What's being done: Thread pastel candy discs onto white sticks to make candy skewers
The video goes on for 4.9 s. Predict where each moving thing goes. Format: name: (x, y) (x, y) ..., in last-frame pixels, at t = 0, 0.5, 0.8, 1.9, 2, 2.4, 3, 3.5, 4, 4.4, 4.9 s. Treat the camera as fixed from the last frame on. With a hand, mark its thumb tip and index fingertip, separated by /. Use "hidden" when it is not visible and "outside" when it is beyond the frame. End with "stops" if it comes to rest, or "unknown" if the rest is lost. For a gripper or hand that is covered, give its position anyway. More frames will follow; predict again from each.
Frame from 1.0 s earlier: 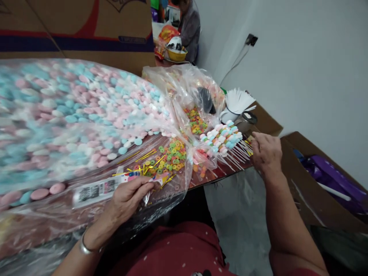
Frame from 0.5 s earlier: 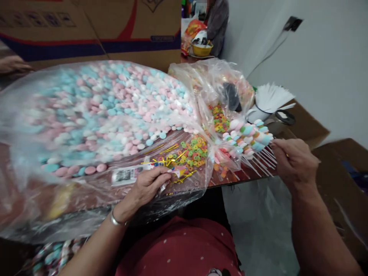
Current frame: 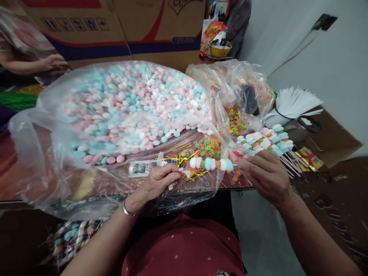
pastel candy skewer: (212, 164) (216, 170) (212, 174) (199, 181) (199, 176) (191, 189) (194, 177) (184, 162) (173, 169) (175, 164) (175, 161)
clear printed candy wrapper: (178, 177) (180, 181) (182, 184) (180, 192) (177, 188) (169, 199) (161, 177) (154, 158) (153, 154) (153, 154) (167, 154)
left hand: (181, 174)/(179, 183) (184, 177)/(179, 187) (187, 179)/(180, 187) (184, 186)/(179, 192) (185, 189)/(181, 194) (192, 198)/(193, 191) (202, 184)/(209, 168) (156, 161)/(156, 155) (162, 142)/(162, 147) (165, 145)/(168, 146) (163, 145)/(169, 146)
right hand: (243, 167)/(235, 165) (245, 170)/(238, 170) (241, 171)/(234, 170) (222, 171)/(217, 172) (223, 169)/(217, 170) (211, 182)/(209, 185) (206, 175)/(201, 178) (204, 171)/(198, 170) (196, 177)/(190, 181) (191, 176)/(189, 182) (190, 173)/(188, 180)

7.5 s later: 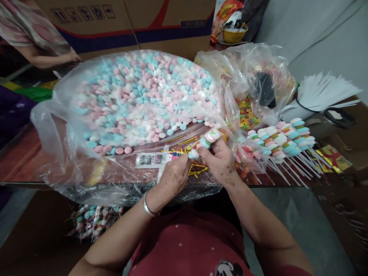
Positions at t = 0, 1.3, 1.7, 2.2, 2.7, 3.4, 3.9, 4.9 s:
pastel candy skewer: (204, 145) (181, 147) (182, 144) (172, 136) (168, 139) (165, 140) (191, 150) (186, 147)
clear printed candy wrapper: (206, 143) (184, 143) (184, 141) (174, 131) (170, 134) (168, 135) (195, 144) (189, 142)
gold twist tie: hidden hidden hidden hidden hidden (184, 141) (175, 152) (171, 153)
left hand: (191, 161)/(191, 165) (171, 157)/(169, 168) (177, 155)/(175, 166) (173, 149)/(173, 154) (167, 151)/(168, 157) (163, 153)/(165, 159) (183, 162)/(185, 172) (175, 156)/(175, 161)

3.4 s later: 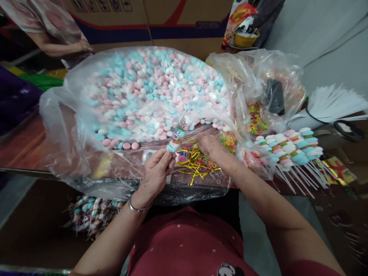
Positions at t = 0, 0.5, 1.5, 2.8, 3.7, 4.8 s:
pastel candy skewer: (176, 140) (201, 151) (195, 147) hidden (186, 128) hidden
clear printed candy wrapper: (179, 134) (205, 146) (198, 143) hidden (185, 124) hidden
gold twist tie: (191, 141) (184, 152) (180, 152) (184, 152) (193, 144) hidden
left hand: (174, 152)/(174, 158) (192, 162)/(192, 172) (184, 156)/(184, 161) (197, 170)/(194, 173) (187, 150)/(189, 143) unknown
right hand: (199, 142)/(195, 143) (194, 149)/(197, 150) (199, 163)/(197, 171) (196, 172)/(194, 171) (195, 141)/(193, 148) (184, 150)/(183, 153)

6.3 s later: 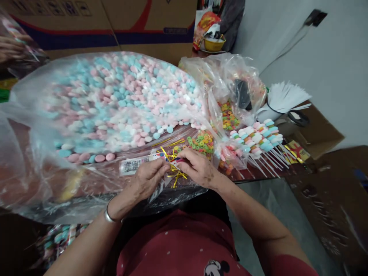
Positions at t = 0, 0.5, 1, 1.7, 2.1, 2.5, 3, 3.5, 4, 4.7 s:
clear printed candy wrapper: (174, 165) (179, 170) (178, 176) (184, 176) (177, 172) (175, 171) (169, 169) (172, 171) (174, 178) (174, 207)
pastel candy skewer: hidden hidden hidden hidden (257, 150) (256, 148) (201, 160) (201, 163) (195, 170) (193, 181)
left hand: (168, 166)/(164, 176) (180, 171)/(177, 179) (179, 173)/(177, 178) (181, 175)/(185, 176) (176, 175)/(177, 173) (175, 172)/(178, 171) (172, 170)/(173, 173) (175, 173)/(172, 180) (178, 179)/(176, 182) (190, 190)/(187, 186)
right hand: (178, 161)/(179, 166) (184, 168)/(184, 167) (185, 164)/(190, 173) (184, 177)/(185, 162) (269, 158)/(265, 160) (274, 158)/(267, 159) (232, 161)/(223, 158) (230, 160)/(222, 159) (220, 163)/(217, 165) (213, 165)/(214, 170)

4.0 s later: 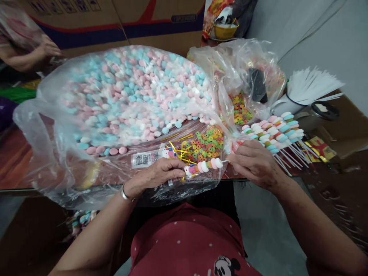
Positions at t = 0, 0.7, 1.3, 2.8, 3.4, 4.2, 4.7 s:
clear printed candy wrapper: (183, 173) (183, 201) (164, 195) (155, 149) (162, 149) (170, 149) (167, 154)
pastel candy skewer: (204, 166) (202, 177) (187, 189) (175, 164) (176, 159) stops
left hand: (187, 174)/(185, 177) (199, 186)/(197, 182) (189, 166)/(196, 164) (155, 139)/(164, 136) (181, 148)/(180, 147) (189, 153)/(188, 153) (173, 141)/(172, 147)
right hand: (232, 160)/(227, 162) (223, 162)/(224, 167) (213, 183)/(211, 189) (196, 181)/(192, 187) (193, 177)/(189, 182) (189, 174)/(186, 182) (195, 174)/(190, 177)

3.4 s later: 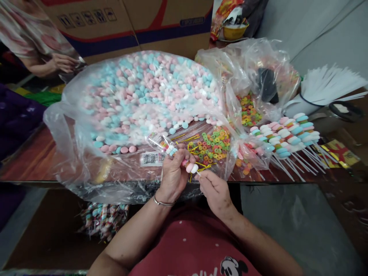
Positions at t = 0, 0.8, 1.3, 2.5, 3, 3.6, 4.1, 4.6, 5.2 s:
clear printed candy wrapper: (168, 149) (176, 149) (173, 154) (173, 156) (173, 153) (175, 144) (180, 145) (204, 163) (204, 163)
pastel candy skewer: (182, 159) (182, 158) (183, 160) (180, 161) (179, 160) (178, 148) (180, 146) (204, 162) (204, 163)
left hand: (186, 149)/(186, 148) (195, 154)/(193, 154) (179, 141)/(178, 148) (171, 140)/(175, 148) (183, 147)/(182, 154) (190, 152)/(193, 155) (193, 162)/(198, 169) (203, 186)/(197, 200) (206, 180)/(201, 184)
right hand: (199, 178)/(195, 183) (195, 174)/(192, 182) (200, 175)/(196, 178) (194, 178)/(193, 186) (190, 175)/(191, 184) (194, 176)/(191, 183) (191, 176)/(188, 183) (203, 163)/(204, 147) (198, 168)/(203, 160)

